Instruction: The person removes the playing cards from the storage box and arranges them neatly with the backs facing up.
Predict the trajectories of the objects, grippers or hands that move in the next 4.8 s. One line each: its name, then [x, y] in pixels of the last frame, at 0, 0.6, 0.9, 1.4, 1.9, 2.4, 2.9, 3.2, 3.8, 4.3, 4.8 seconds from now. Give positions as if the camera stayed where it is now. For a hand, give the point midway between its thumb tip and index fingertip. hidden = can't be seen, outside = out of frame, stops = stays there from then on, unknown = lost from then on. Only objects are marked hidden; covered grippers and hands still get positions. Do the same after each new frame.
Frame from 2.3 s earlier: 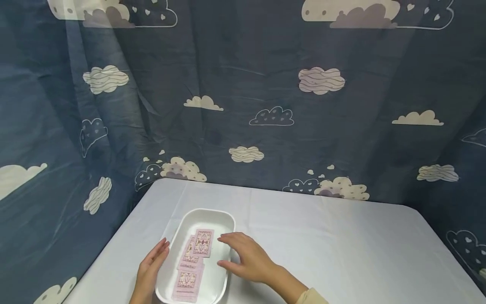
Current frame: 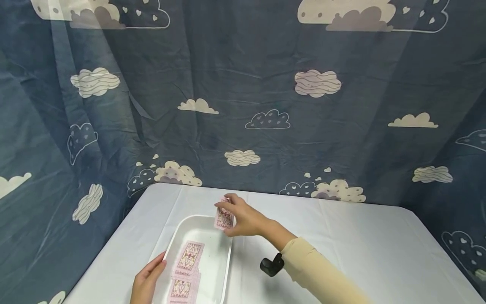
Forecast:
pink patterned playing card: [224, 215] [254, 240] stops
pink patterned playing card: [189, 258] [189, 258] [189, 258] [189, 258] [189, 258] [189, 258] [189, 258] [187, 257] [190, 258] [189, 255] [199, 246]
right hand: [228, 219] [258, 240] [259, 243] [261, 245] [251, 224] [220, 226] [195, 244] [193, 255] [196, 253] [194, 255] [203, 247]

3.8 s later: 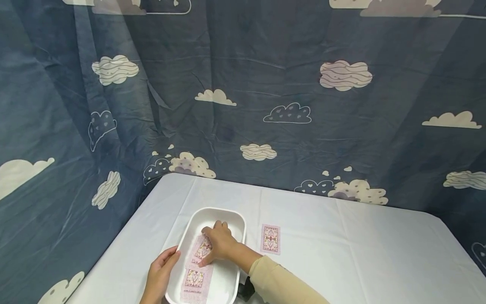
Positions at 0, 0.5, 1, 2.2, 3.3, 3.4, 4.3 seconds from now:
pink patterned playing card: [203, 251] [202, 248] [213, 240] [270, 230] [293, 242] stops
right hand: [209, 247] [207, 249] [216, 241] [271, 229] [296, 246] [297, 246] [256, 227]

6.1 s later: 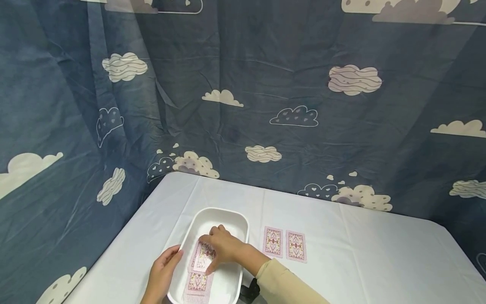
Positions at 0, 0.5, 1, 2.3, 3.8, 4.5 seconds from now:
pink patterned playing card: [204, 256] [203, 259] [204, 255] [281, 244] [321, 251] [320, 251]
right hand: [210, 256] [207, 258] [206, 257] [281, 247] [322, 255] [294, 231]

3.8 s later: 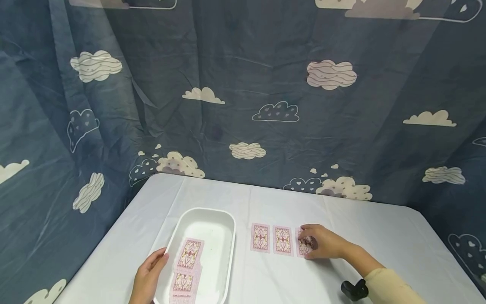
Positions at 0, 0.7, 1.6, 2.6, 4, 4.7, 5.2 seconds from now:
pink patterned playing card: [190, 253] [190, 253] [190, 253] [189, 257] [207, 244] [282, 242] [331, 246]
right hand: [307, 247] [279, 225] [199, 246] [193, 253] [208, 248] [282, 245] [332, 251]

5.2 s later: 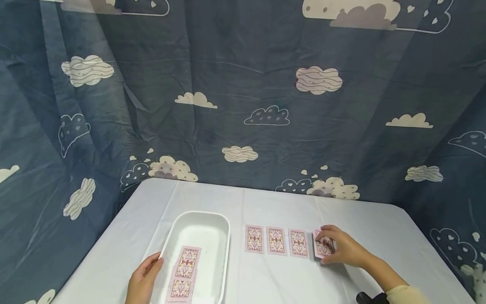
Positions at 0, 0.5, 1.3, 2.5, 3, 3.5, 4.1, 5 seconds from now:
pink patterned playing card: [188, 263] [188, 263] [188, 263] [188, 263] [188, 263] [187, 267] [183, 266] [231, 236]
right hand: [323, 250] [322, 249] [321, 249] [218, 236] [194, 253] [192, 264] [187, 266] [230, 237]

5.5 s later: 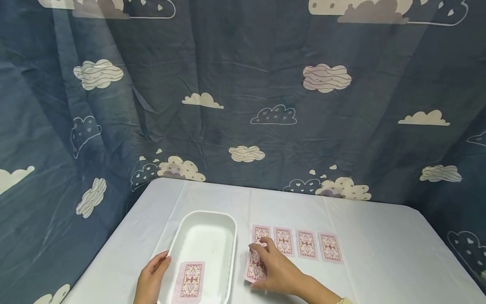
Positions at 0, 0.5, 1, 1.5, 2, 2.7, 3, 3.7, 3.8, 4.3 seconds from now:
pink patterned playing card: [257, 263] [263, 280] [262, 274] stops
right hand: [256, 264] [265, 285] [265, 277] [251, 262] [215, 260] [196, 279] [195, 279] [190, 284] [188, 286] [185, 280]

